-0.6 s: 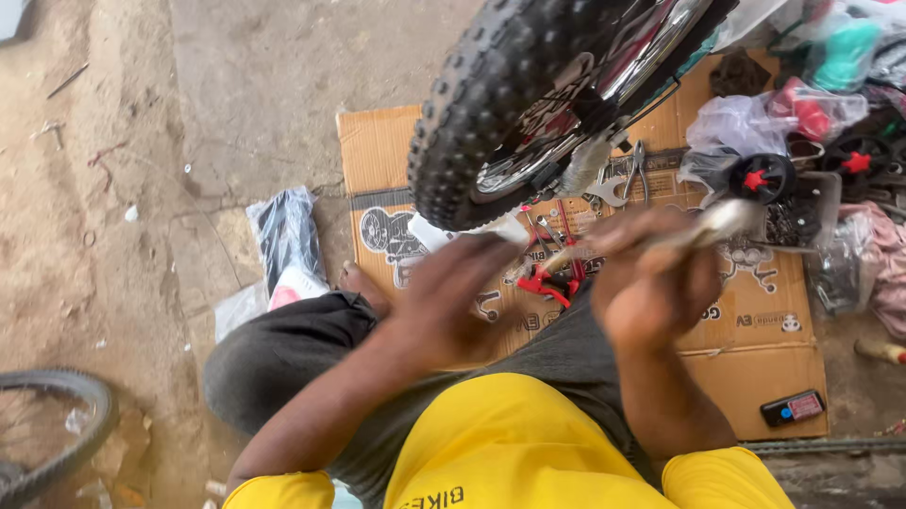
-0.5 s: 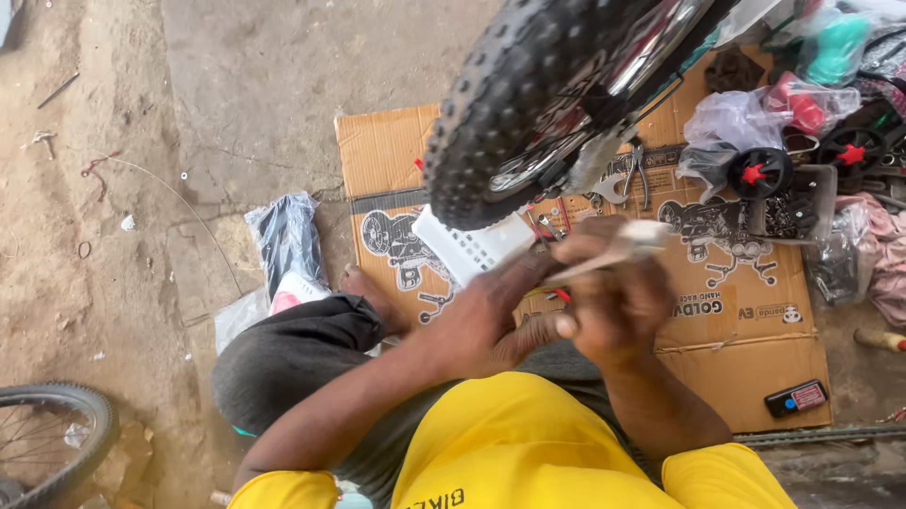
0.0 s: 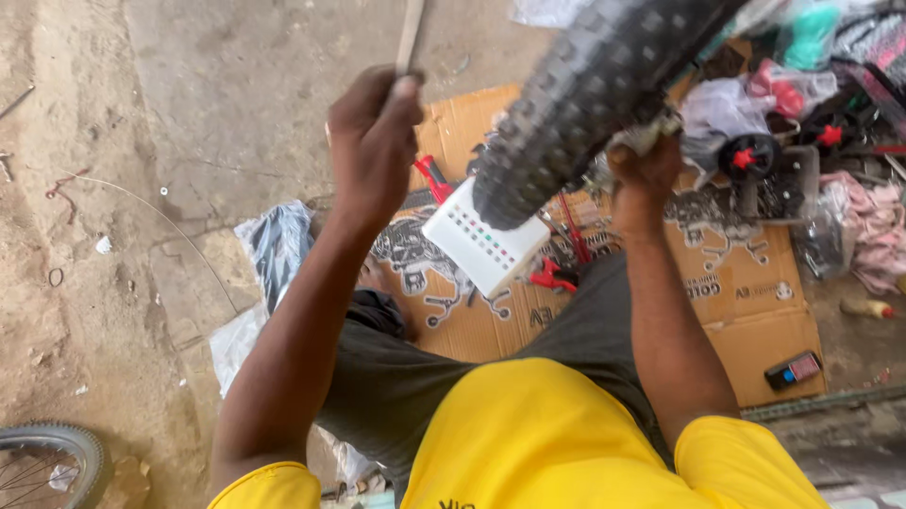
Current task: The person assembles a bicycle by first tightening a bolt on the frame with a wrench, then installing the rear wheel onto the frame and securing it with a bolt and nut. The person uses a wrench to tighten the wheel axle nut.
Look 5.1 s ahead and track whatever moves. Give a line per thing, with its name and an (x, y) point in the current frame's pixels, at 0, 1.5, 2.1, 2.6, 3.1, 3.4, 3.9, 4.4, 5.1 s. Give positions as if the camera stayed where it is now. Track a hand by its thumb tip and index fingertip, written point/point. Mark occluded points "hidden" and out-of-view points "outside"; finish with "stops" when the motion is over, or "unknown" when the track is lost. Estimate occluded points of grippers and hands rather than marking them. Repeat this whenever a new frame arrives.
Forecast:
long silver ring spanner: (409, 42) (573, 87) (526, 82) (545, 36) outside (427, 149) (407, 165) (389, 180) hidden
stubby whitish metal wrench: (644, 134) hidden (646, 168) (620, 175) (616, 179) (606, 185) (597, 185) (591, 189) (600, 186)
left hand: (405, 93)/(419, 88) (547, 128)/(551, 98) (518, 116)/(527, 93) (485, 129)/(484, 128) outside (377, 158)/(395, 159) outside (314, 157)/(363, 157) unknown
right hand: (622, 156)/(643, 120) (616, 171)/(641, 147) (590, 156)/(610, 133) (574, 172)/(586, 153) (567, 171)/(579, 152) (566, 177)/(574, 162) (556, 177)/(568, 158) (551, 183)/(565, 154) (554, 180)/(570, 164)

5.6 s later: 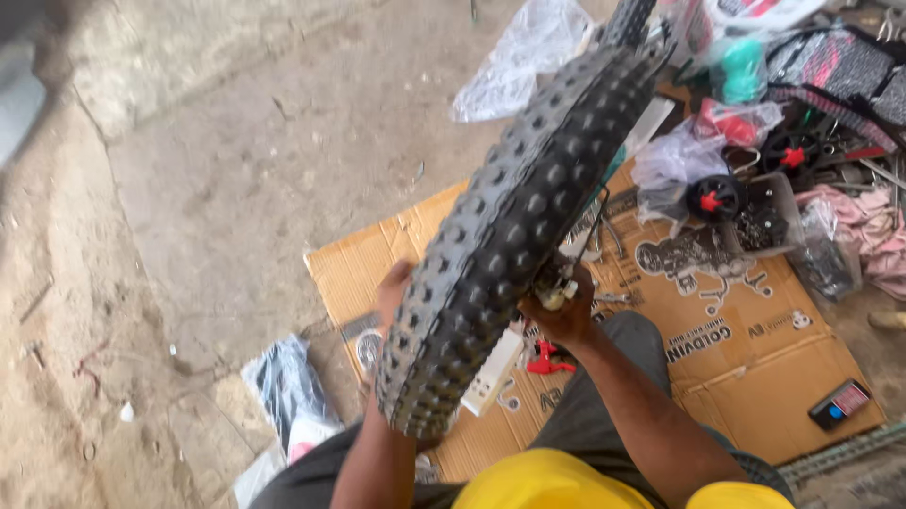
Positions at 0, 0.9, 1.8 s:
stubby whitish metal wrench: (556, 294) (565, 273) (574, 284)
left hand: (415, 266)/(422, 263) (254, 127)/(331, 165) (395, 65)/(417, 64)

